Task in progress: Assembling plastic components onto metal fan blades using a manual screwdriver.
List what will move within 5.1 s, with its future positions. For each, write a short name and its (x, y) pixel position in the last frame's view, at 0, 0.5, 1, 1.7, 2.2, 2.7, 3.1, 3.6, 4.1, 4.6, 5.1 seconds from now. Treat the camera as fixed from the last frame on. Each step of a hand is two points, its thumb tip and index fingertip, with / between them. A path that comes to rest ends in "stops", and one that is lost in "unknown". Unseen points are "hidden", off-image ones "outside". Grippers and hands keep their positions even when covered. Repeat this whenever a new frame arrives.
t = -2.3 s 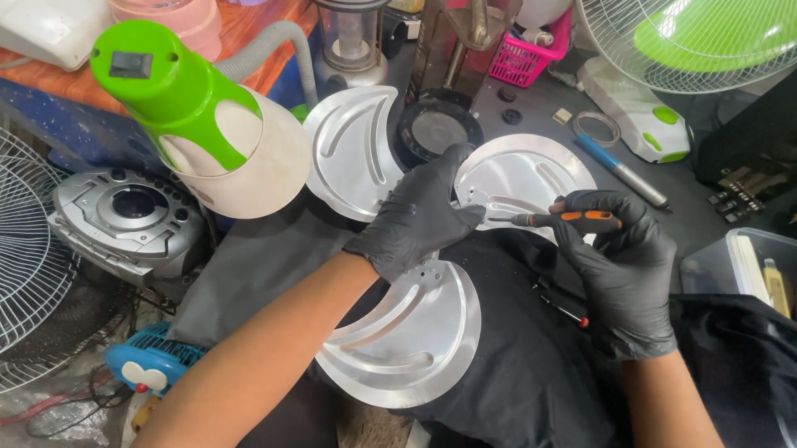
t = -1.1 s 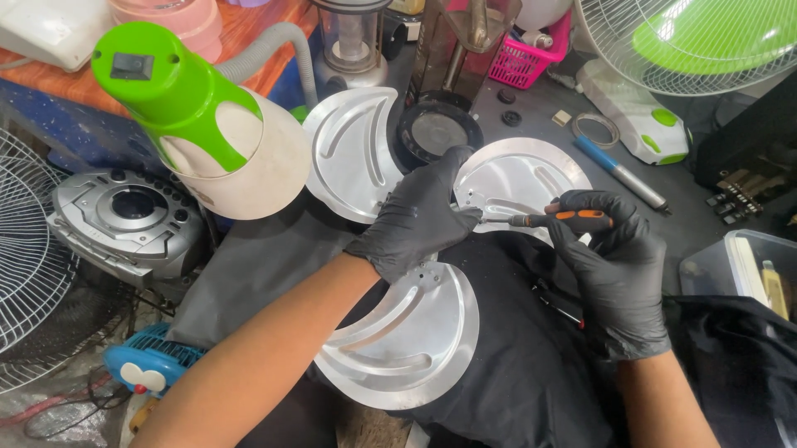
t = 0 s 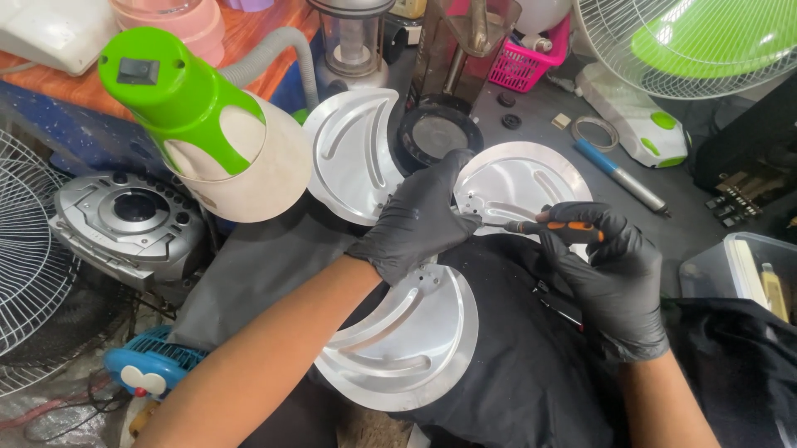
black and orange screwdriver: (548, 229) (547, 230) (535, 229) (524, 227) (514, 224) (512, 231) (512, 232) (512, 229) (515, 224) (511, 224) (515, 214)
left hand: (477, 218)/(475, 158) (478, 215)/(475, 158) (479, 216)/(474, 161) (469, 214)/(472, 163) (466, 209)/(464, 173) (471, 206)/(456, 173) (461, 198)/(462, 169) (448, 194)/(458, 179) (454, 189)/(456, 188) (456, 191)/(455, 187) (462, 195)/(455, 189)
right hand: (541, 230)/(550, 222) (540, 235)/(549, 225) (527, 247)/(535, 218) (528, 237)/(521, 208) (494, 257)/(490, 224) (514, 255)/(482, 236) (503, 248)/(494, 234) (513, 246)/(509, 237) (501, 225)/(506, 208) (500, 224)/(503, 211) (516, 224)/(506, 204)

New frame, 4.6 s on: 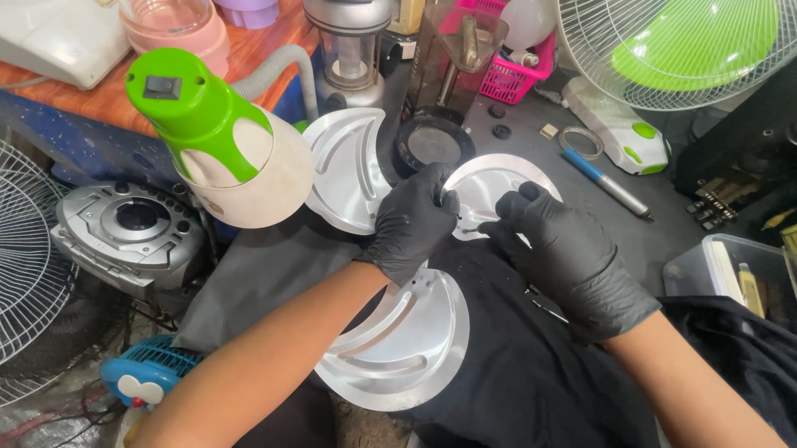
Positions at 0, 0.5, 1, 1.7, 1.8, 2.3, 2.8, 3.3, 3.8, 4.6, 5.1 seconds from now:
right hand: (492, 227)/(496, 214) (508, 227)/(498, 208) (494, 226)/(488, 213) (502, 233)/(501, 217) (505, 227)/(493, 217) (508, 238)/(502, 215) (499, 223)/(509, 219) (497, 231)/(490, 214) (490, 233)/(486, 222) (487, 237)/(483, 217) (489, 229)/(490, 213)

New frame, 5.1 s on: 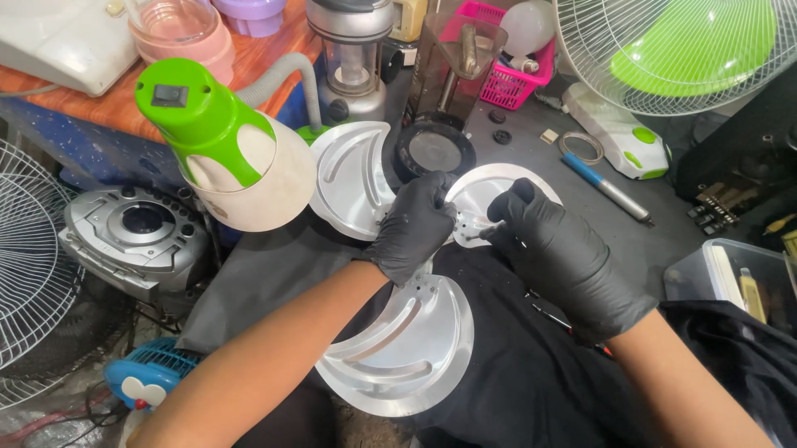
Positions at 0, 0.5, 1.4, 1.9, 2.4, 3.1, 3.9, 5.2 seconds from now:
three-blade metal fan propeller: (417, 241) (417, 243) (419, 243) (417, 246) (418, 248) (418, 245) (417, 232) (418, 225)
black and orange screwdriver: (503, 231) (505, 233) (502, 237) (499, 236) (502, 236) (509, 235) (552, 265) (519, 296)
left hand: (452, 205)/(457, 195) (453, 206)/(458, 195) (455, 205)/(457, 198) (451, 210)/(450, 205) (450, 211)/(450, 210) (450, 209)/(449, 211) (440, 196)/(456, 185) (445, 181)/(449, 173)
right hand: (488, 233)/(489, 218) (493, 242)/(493, 229) (484, 241)/(480, 233) (487, 239)/(484, 230) (483, 240)/(481, 232) (487, 234)/(491, 226) (545, 270)/(549, 260) (523, 260)/(515, 244)

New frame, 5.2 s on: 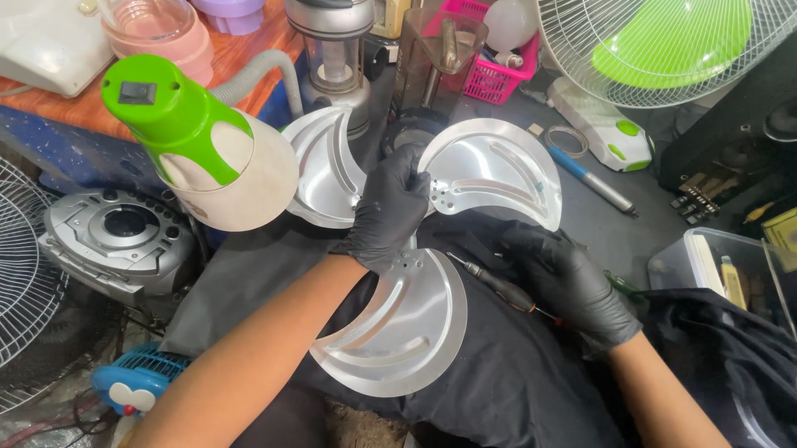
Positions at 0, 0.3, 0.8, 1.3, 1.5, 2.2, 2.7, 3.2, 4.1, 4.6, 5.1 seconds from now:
three-blade metal fan propeller: (401, 219) (403, 220) (401, 221) (400, 223) (404, 226) (417, 240) (415, 244) stops
left hand: (426, 174)/(431, 166) (427, 178)/(432, 167) (428, 179)/(431, 169) (426, 183)/(424, 177) (437, 187)/(437, 176) (484, 228)/(477, 174) (476, 229)/(473, 180) (481, 233)/(481, 174) stops
right hand: (505, 250)/(497, 236) (461, 222)/(450, 211) (470, 244)/(466, 218) (488, 276)/(481, 250) (493, 250)/(492, 231) (470, 217)/(471, 211) (464, 217)/(466, 210) (465, 226)/(472, 216) (468, 234)/(474, 215) (465, 236)/(471, 219) (465, 237)/(477, 224)

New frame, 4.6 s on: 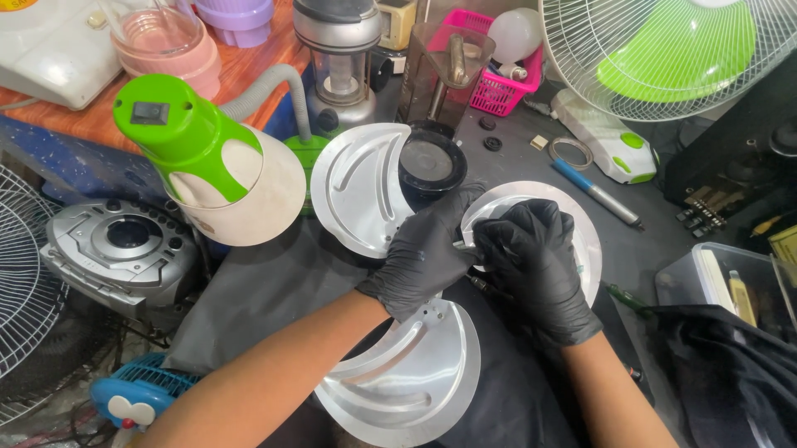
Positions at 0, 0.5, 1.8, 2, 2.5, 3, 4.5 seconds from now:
three-blade metal fan propeller: (426, 264) (427, 265) (427, 268) (428, 267) (427, 266) (427, 266) (414, 251)
black and orange screwdriver: (486, 287) (486, 287) (486, 287) (486, 287) (486, 287) (486, 287) (522, 234)
left hand: (489, 251)/(490, 192) (487, 253)/(492, 194) (495, 258)/(495, 197) (488, 257)/(494, 200) (488, 259)/(494, 198) (492, 255)/(495, 197) (472, 238)/(464, 189)
right hand: (473, 253)/(480, 236) (474, 255)/(486, 242) (477, 247)/(475, 228) (478, 246)/(476, 230) (474, 252)/(478, 234) (476, 250)/(483, 227) (513, 242)/(523, 221)

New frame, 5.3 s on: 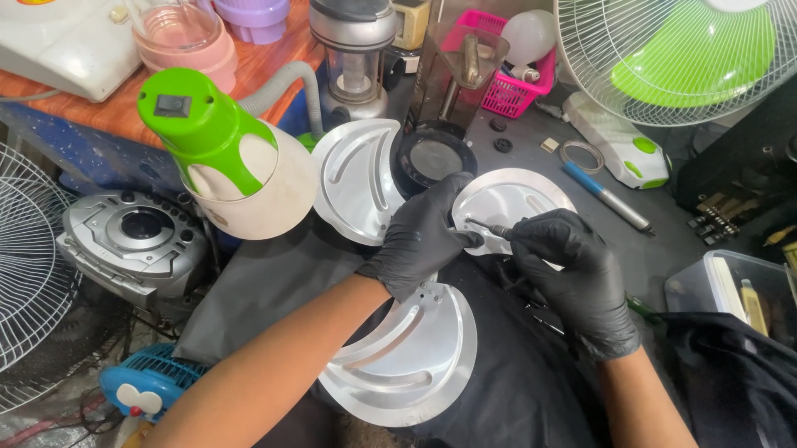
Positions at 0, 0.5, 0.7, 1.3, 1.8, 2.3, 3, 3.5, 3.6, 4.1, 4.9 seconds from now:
black and orange screwdriver: (521, 238) (517, 241) (517, 241) (513, 229) (512, 222) (543, 257) (502, 292) (501, 317) stops
left hand: (485, 241)/(475, 185) (486, 242)/(477, 186) (486, 238)/(475, 184) (488, 244)/(480, 194) (497, 245)/(487, 188) (479, 246)/(481, 185) (454, 223)/(477, 196) (463, 217)/(472, 192) (474, 217)/(482, 185) (502, 257)/(517, 215) (510, 288)/(523, 237)
right hand: (514, 243)/(519, 231) (505, 254)/(508, 245) (513, 260)/(508, 244) (501, 240)/(496, 225) (499, 220)/(498, 210) (544, 262)/(545, 266) (503, 302)/(495, 294) (491, 257)/(496, 245) (489, 263)/(491, 247) (503, 259)/(509, 244) (497, 264)/(503, 247)

